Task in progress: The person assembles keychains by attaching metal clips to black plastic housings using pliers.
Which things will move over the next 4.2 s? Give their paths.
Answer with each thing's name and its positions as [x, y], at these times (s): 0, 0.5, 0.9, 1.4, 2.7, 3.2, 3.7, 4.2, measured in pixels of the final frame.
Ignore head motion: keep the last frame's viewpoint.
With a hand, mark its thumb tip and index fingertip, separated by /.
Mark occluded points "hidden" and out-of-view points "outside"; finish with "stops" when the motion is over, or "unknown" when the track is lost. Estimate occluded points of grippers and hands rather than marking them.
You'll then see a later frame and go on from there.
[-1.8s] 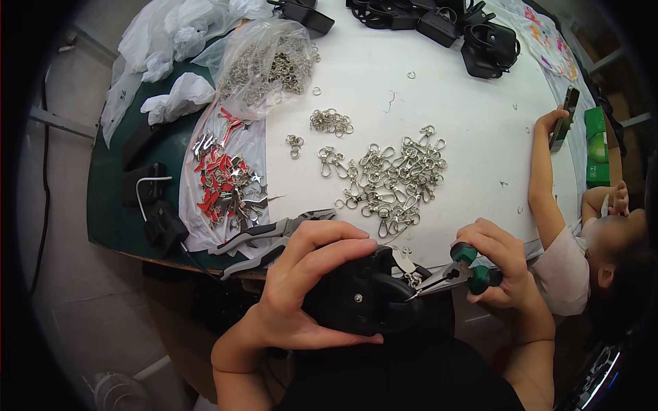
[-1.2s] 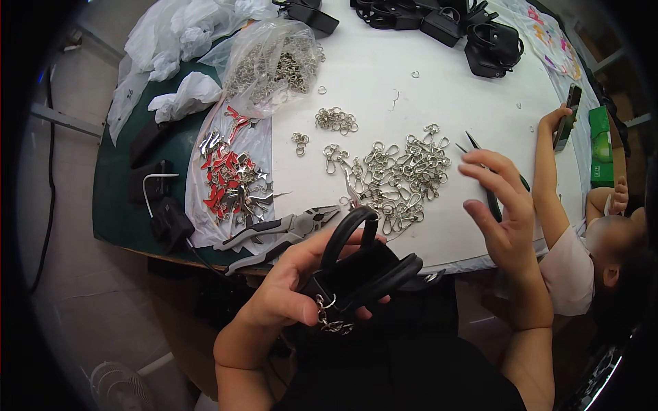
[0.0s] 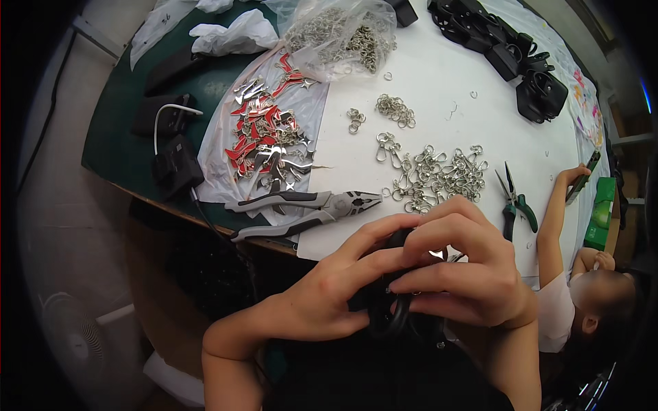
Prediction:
black mini handbag: [391, 283] [374, 283] [217, 308] hidden hidden hidden hidden hidden
small metal jump ring: [474, 95] [474, 95] [474, 95] [474, 95] [472, 91] [464, 136] [438, 175] [441, 166]
silver swivel clasp: hidden hidden hidden hidden hidden [416, 143] [380, 150] [398, 151]
left hand: [392, 313]/[425, 258] [378, 302]/[410, 258] [218, 329]/[215, 296] unknown
right hand: [403, 309]/[400, 282] [391, 320]/[379, 290] [426, 310]/[421, 271] [467, 218]/[457, 201] [475, 92]/[479, 88] [462, 140]/[457, 133] [433, 180]/[430, 172] [437, 176]/[432, 168]

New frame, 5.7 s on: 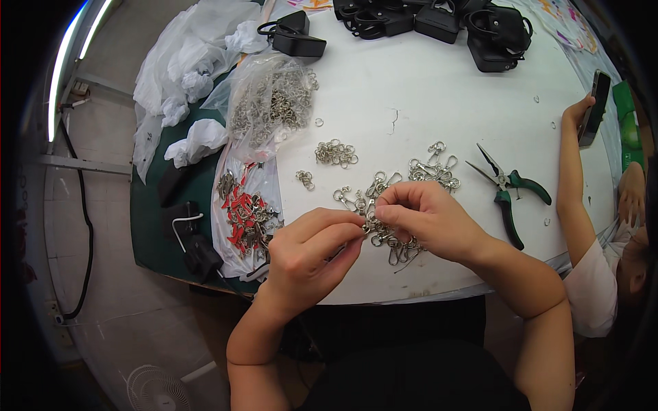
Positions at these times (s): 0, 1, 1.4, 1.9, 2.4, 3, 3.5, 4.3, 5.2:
black mini handbag: [299, 44] [299, 44] [299, 44] [299, 44] [299, 44] [334, 124] [345, 248] [363, 264] [352, 251]
grey-handled combination pliers: [261, 272] [261, 272] [261, 272] [261, 272] [261, 272] [261, 272] [261, 272] [261, 272] [277, 281]
small metal jump ring: [373, 213] [365, 236] [377, 232] [390, 199] [401, 181] [418, 174] [385, 247] [386, 253] [363, 277]
silver swivel clasp: [367, 225] [349, 235] [363, 239] [389, 211] hidden hidden hidden hidden hidden
left hand: [355, 232]/[356, 227] [346, 244]/[337, 237] [344, 234]/[338, 217] [238, 152]/[233, 147] [279, 54]/[269, 55] [308, 121]/[322, 78] [322, 252]/[330, 180] [342, 283]/[314, 268] [277, 299]/[254, 287]
right hand: [381, 215]/[379, 223] [373, 237]/[376, 211] [383, 234]/[384, 226] [401, 198]/[404, 193] [411, 185]/[410, 177] [424, 185]/[424, 175] [398, 254]/[397, 246] [392, 254]/[387, 247] [367, 275]/[368, 269]

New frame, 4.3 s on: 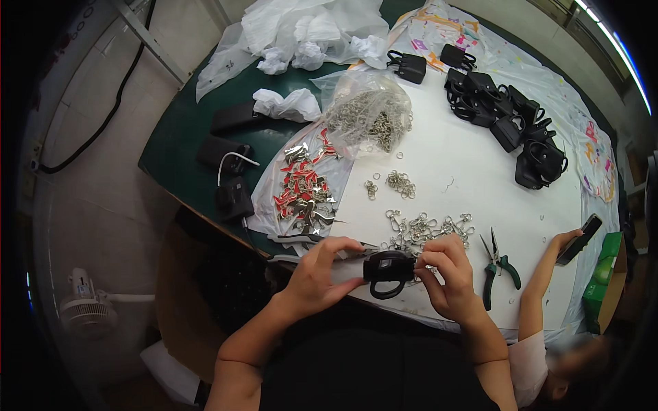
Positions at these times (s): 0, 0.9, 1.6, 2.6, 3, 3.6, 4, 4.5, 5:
black mini handbag: [390, 269] [395, 253] [398, 258] [380, 260] [385, 264] [361, 279] [361, 246] [370, 233] [370, 233]
green-handled needle-nose pliers: [497, 263] [497, 263] [497, 263] [444, 286] [447, 287] [433, 294] [511, 259] [508, 252] [508, 252]
grey-handled combination pliers: [303, 247] [330, 265] [330, 254] [325, 251] [329, 254] [340, 262] stops
small metal jump ring: [414, 267] [400, 275] [395, 262] [393, 266] [396, 270] [378, 292] hidden hidden hidden
silver swivel clasp: hidden hidden [406, 255] [403, 261] [409, 264] [388, 283] hidden hidden hidden
small metal jump ring: hidden hidden hidden hidden hidden hidden hidden [373, 183] [391, 212]
left hand: [361, 277]/[354, 256] [308, 267]/[303, 248] [315, 246]/[320, 223] [301, 240]/[328, 207] [316, 254]/[330, 226] [361, 290]/[363, 245] [346, 251]/[370, 231] [354, 195]/[361, 182] [363, 192]/[363, 186]
right hand: [415, 270]/[421, 262] [400, 275]/[411, 270] [491, 291]/[520, 265] [443, 316]/[460, 280] [452, 311]/[468, 276] [440, 312]/[451, 278] [502, 274]/[523, 257] [375, 181]/[380, 177] [392, 222]/[389, 220]

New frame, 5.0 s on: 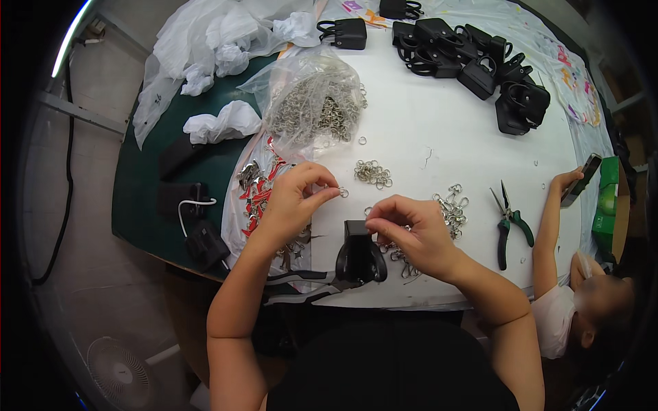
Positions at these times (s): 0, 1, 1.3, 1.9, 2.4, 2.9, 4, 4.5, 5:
black mini handbag: [359, 253] [359, 253] [359, 253] [359, 253] [359, 253] [359, 253] [359, 253] [359, 253] [343, 255]
small metal jump ring: [368, 213] [375, 237] [387, 222] [356, 229] [365, 223] [346, 244] [364, 233] [392, 208] [369, 274]
red and silver charm with chain: hidden hidden [289, 219] [319, 210] [321, 208] [329, 250] [354, 248] [359, 222] hidden
left hand: [333, 194]/[331, 188] [297, 196]/[294, 183] [288, 221]/[284, 210] [294, 178]/[310, 183] [304, 210]/[336, 179] [317, 262]/[351, 193] [344, 260]/[356, 255] [332, 257]/[318, 235] [331, 240]/[333, 224]
right hand: [372, 224]/[369, 222] [381, 239]/[377, 232] [394, 226]/[392, 219] [365, 234]/[358, 220] [371, 228]/[366, 216] [356, 244]/[350, 233] [374, 230]/[365, 223] [396, 211]/[390, 205] [376, 277]/[377, 272]

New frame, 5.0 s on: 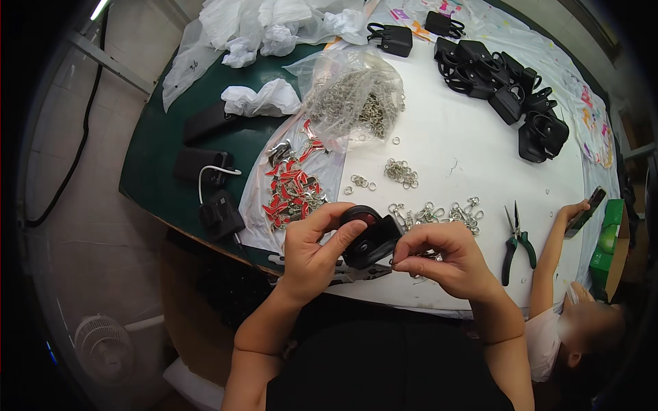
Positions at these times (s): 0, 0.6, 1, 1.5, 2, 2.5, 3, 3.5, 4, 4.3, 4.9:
black mini handbag: [370, 240] [392, 266] [388, 265] [391, 268] [383, 250] [384, 242] [382, 244] [383, 243] [398, 237] [407, 248] [417, 253]
small metal jump ring: [392, 263] [399, 245] [398, 239] [398, 245] [399, 246] [394, 242] [392, 242] [398, 250] [408, 256] [424, 264] [426, 280]
left hand: [358, 225]/[363, 211] [393, 252]/[391, 227] [391, 247]/[385, 227] [393, 255]/[391, 234] [380, 253]/[389, 236] [391, 254]/[390, 241] [386, 252]/[387, 237] [386, 255]/[390, 247] [345, 286]/[330, 265] [332, 288]/[326, 272] [335, 285]/[323, 266]
right hand: [398, 266]/[399, 261] [400, 249]/[405, 238] [400, 249]/[400, 232] [399, 252]/[400, 237] [403, 257]/[402, 241] [400, 244]/[401, 244] [399, 243]/[403, 237] [402, 254]/[412, 254] [415, 260]/[421, 254] [429, 269]/[436, 262] [430, 283]/[437, 275]

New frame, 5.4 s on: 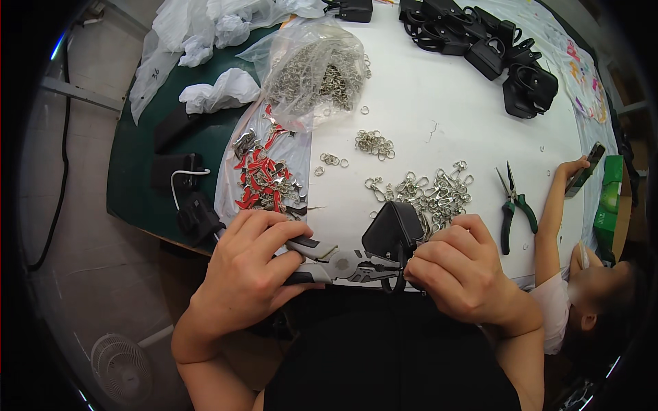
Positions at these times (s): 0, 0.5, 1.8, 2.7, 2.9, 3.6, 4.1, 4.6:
black mini handbag: [394, 234] [407, 236] [372, 236] [397, 237] [391, 234] [371, 269] [207, 315] hidden
green-handled needle-nose pliers: [513, 199] [513, 199] [448, 273] [474, 261] [464, 257] [520, 201] [510, 196] [510, 196]
grey-handled combination pliers: [324, 263] [331, 263] [289, 255] [309, 244] [324, 242] [320, 237] stops
small metal jump ring: [403, 270] [401, 273] [378, 265] [415, 260] [400, 258] hidden hidden hidden
red and silver charm with chain: hidden [432, 227] [396, 242] [432, 239] [419, 234] [383, 228] [221, 303] hidden
left hand: [303, 288]/[292, 262] [291, 285]/[291, 264] [264, 259]/[273, 224] [322, 260]/[298, 235] [340, 250]/[316, 231] [384, 258]/[385, 242] [219, 325]/[212, 305] [313, 244]/[311, 218]
right hand: [417, 273]/[416, 262] [414, 276]/[414, 265] [455, 292]/[472, 247] [465, 282]/[488, 240] [459, 275]/[479, 234] [507, 213]/[528, 195] [365, 182]/[359, 169] [360, 165]/[363, 161]

